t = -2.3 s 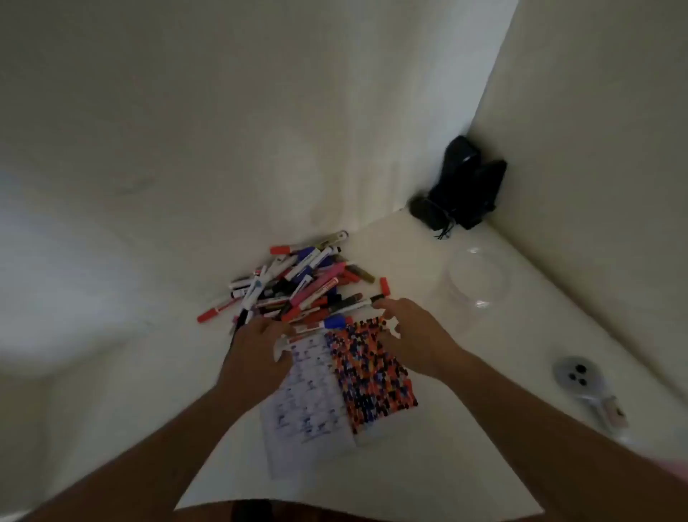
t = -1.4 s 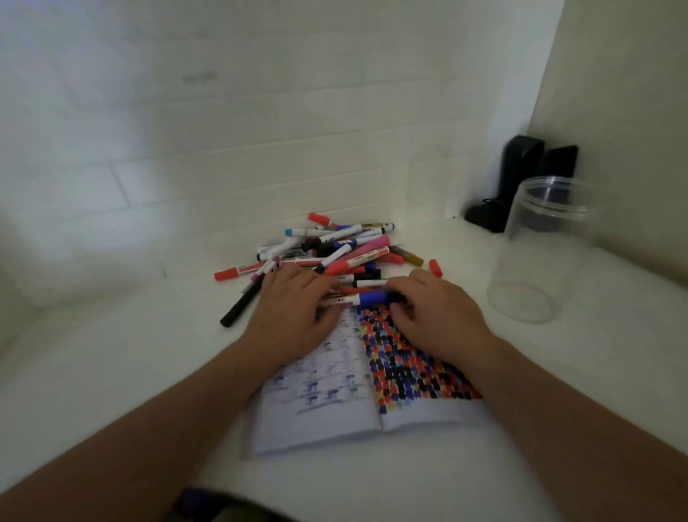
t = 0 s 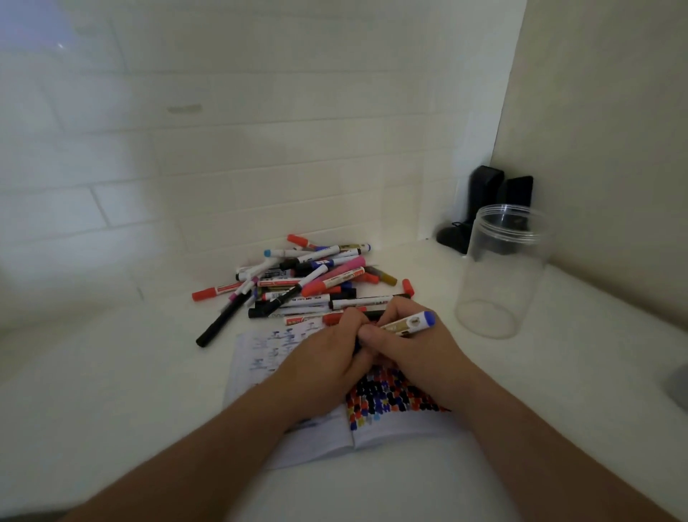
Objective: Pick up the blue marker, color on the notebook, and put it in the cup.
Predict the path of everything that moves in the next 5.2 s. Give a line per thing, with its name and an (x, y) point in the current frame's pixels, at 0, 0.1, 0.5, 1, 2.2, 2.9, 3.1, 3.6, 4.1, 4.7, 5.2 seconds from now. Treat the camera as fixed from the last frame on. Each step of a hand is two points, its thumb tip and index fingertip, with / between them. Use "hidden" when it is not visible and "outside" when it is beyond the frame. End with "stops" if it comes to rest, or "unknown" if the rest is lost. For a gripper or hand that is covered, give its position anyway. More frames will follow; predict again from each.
white marker with blue cap: (400, 326) (398, 329) (402, 331) (409, 334) (432, 369) (435, 369) (431, 373) (432, 373) (433, 371) (444, 341) (413, 343)
left hand: (379, 343)/(372, 341) (378, 344)/(368, 343) (382, 347)/(368, 349) (385, 350)/(370, 347) (376, 400)/(388, 355) (376, 401)/(390, 357) (376, 401)/(391, 357) (376, 400)/(391, 358) (376, 401)/(389, 358) (353, 335)/(379, 326) (360, 339)/(384, 331)
right hand: (361, 330)/(379, 337) (362, 331)/(381, 342) (366, 334)/(381, 342) (372, 338)/(387, 343) (396, 385)/(417, 389) (395, 388)/(417, 391) (390, 394)/(411, 397) (390, 394)/(413, 396) (395, 390)/(415, 391) (432, 325)/(418, 336) (424, 332)/(409, 341)

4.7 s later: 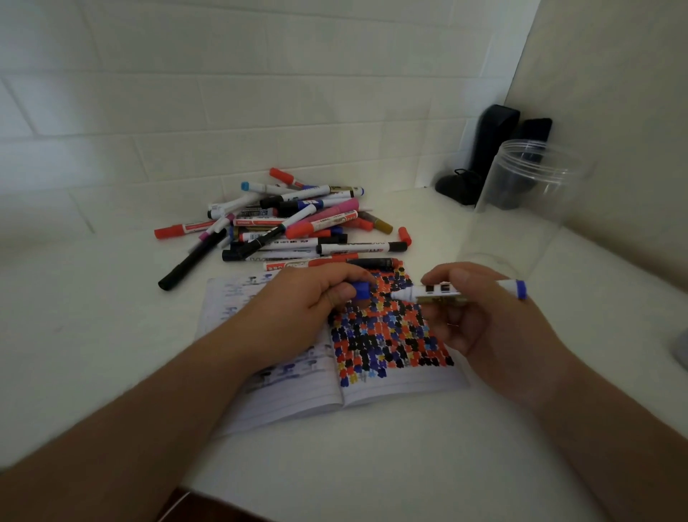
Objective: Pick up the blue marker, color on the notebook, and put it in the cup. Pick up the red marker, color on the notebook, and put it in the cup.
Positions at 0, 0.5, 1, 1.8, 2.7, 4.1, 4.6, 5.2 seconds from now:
white marker with blue cap: (457, 292) (417, 293) (411, 295) (616, 111) (509, 241) stops
black marker with red cap: (357, 263) (357, 263) (357, 263) (357, 263) (366, 267) (485, 304) (441, 332) (440, 331)
left hand: (346, 283)/(376, 274) (355, 287)/(385, 278) (351, 287)/(378, 282) (311, 266)/(316, 249) (326, 262)/(340, 254) (368, 348)/(383, 309) stops
right hand: (444, 273)/(426, 284) (432, 281)/(415, 290) (418, 277)/(411, 297) (623, 100)/outside (368, 270)/(368, 246) (423, 307)/(431, 314) (388, 343)/(409, 348) (396, 346)/(422, 354)

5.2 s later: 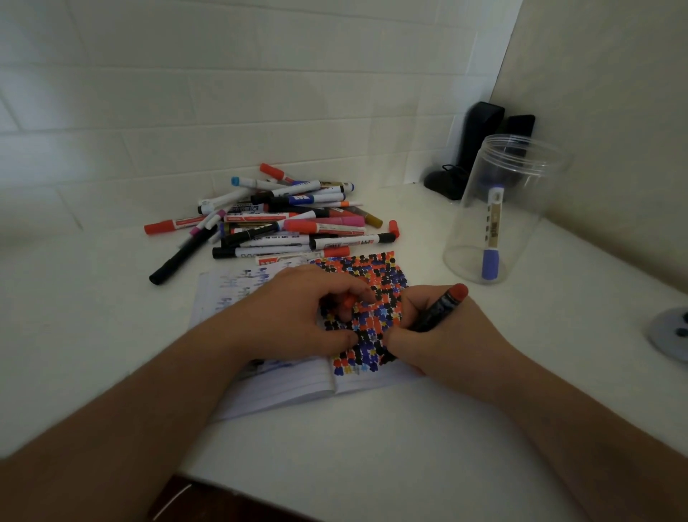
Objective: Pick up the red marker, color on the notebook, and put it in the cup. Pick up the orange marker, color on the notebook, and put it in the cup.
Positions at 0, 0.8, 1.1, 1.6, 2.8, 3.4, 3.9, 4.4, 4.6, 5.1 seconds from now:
black marker with red cap: (428, 317) (431, 316) (430, 318) (432, 318) (390, 278) (399, 277) (595, 107) (507, 97) (345, 247) (306, 286)
left hand: (357, 339)/(376, 297) (358, 340)/(376, 297) (358, 338)/(377, 296) (357, 340)/(375, 298) (336, 279)/(360, 262) (351, 273)/(336, 264) (337, 278)/(350, 247) (333, 277)/(341, 256) (324, 222)/(340, 211) (344, 301)/(334, 239)
right hand: (386, 334)/(411, 340) (388, 330)/(410, 338) (388, 335)/(413, 340) (389, 337)/(414, 342) (423, 279)/(408, 273) (395, 277)/(370, 261) (617, 81)/(672, 28) (517, 78)/outside (346, 218)/(359, 192) (315, 258)/(312, 246)

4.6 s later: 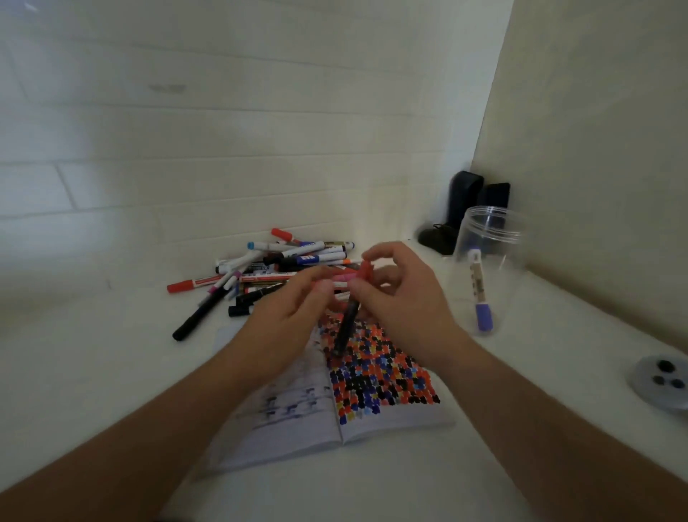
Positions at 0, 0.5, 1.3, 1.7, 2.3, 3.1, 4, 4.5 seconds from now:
black marker with red cap: (351, 309) (316, 343) (60, 352) hidden hidden (78, 360) stops
white marker with orange cap: (198, 283) (198, 283) (198, 283) (198, 283) (171, 267) (409, 315) (431, 363) (429, 366)
left hand: (332, 286)/(345, 275) (351, 355)/(341, 298) (85, 352)/(71, 345) (172, 315)/(176, 292) (133, 276)/(133, 275) (380, 326)/(388, 318) (358, 385)/(369, 376) (359, 386)/(367, 378)
right hand: (351, 282)/(362, 261) (324, 315)/(321, 304) (350, 319)/(345, 301) (360, 307)/(357, 301) (366, 301)/(363, 298) (374, 293)/(345, 298) (390, 381)/(409, 387) (391, 383)/(407, 387)

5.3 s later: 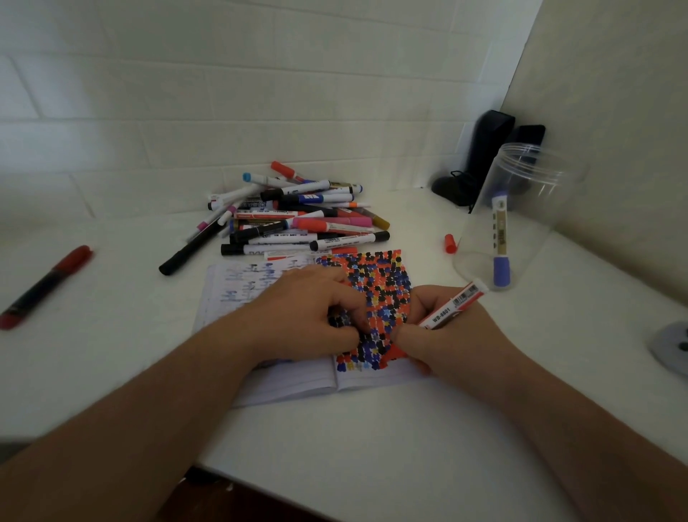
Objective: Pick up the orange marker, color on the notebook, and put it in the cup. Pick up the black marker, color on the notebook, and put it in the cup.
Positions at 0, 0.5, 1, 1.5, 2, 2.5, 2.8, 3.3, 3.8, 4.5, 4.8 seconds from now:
white marker with orange cap: (441, 315) (441, 315) (474, 275) (422, 283) (398, 282) (394, 298) (416, 297) (555, 174) (527, 243) stops
white marker with black cap: (350, 240) (350, 240) (350, 240) (350, 240) (350, 240) (350, 240) (350, 240) (350, 240) (350, 240) (367, 240) (378, 258)
left hand: (360, 331)/(369, 325) (361, 332)/(371, 323) (350, 293)/(356, 275) (363, 292)/(371, 275) (359, 277)/(374, 269) (370, 291)/(389, 277) (371, 282)/(373, 227) (361, 292)/(371, 288) (319, 252)/(315, 217) (330, 238)/(332, 248) (365, 231)/(364, 265)
right hand: (395, 331)/(415, 337) (395, 330)/(413, 335) (435, 268)/(447, 269) (459, 272)/(418, 276) (426, 275)/(412, 283) (413, 310)/(415, 305) (398, 270)/(392, 224) (557, 154)/(582, 123) (533, 164)/(536, 190) (458, 215)/(451, 207) (373, 272)/(383, 263)

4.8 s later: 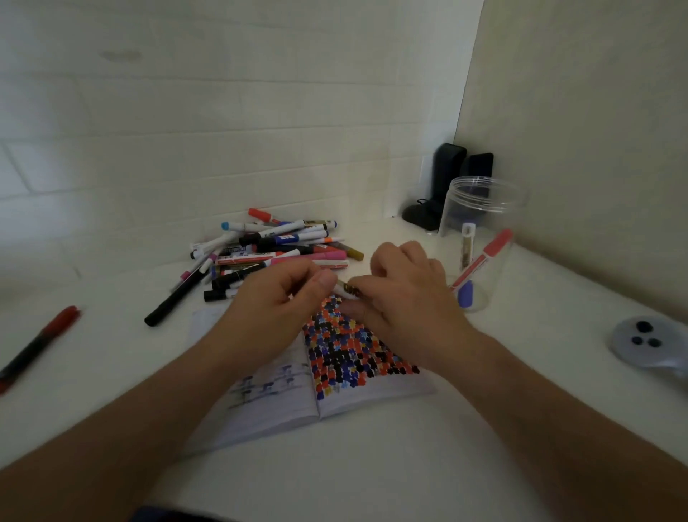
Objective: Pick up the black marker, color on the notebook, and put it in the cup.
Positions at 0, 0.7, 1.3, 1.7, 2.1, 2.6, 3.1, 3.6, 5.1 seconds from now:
white marker with black cap: (346, 290) (366, 320) (360, 336) (425, 310) (452, 295) (420, 333) (418, 334) (419, 334) (430, 315)
left hand: (327, 268)/(331, 298) (336, 319)/(348, 304) (339, 345)/(335, 334) (345, 342)/(340, 327) (351, 356)/(348, 341) (353, 357)/(349, 341) (352, 357)/(348, 341) (352, 356)/(349, 341) (349, 343)/(352, 324)
right hand: (343, 302)/(353, 293) (382, 330)/(369, 313) (338, 337)/(335, 331) (406, 292)/(409, 297) (407, 317)/(416, 315) (379, 355)/(399, 357) (379, 357)/(399, 360) (380, 360)/(400, 361) (387, 318)/(402, 326)

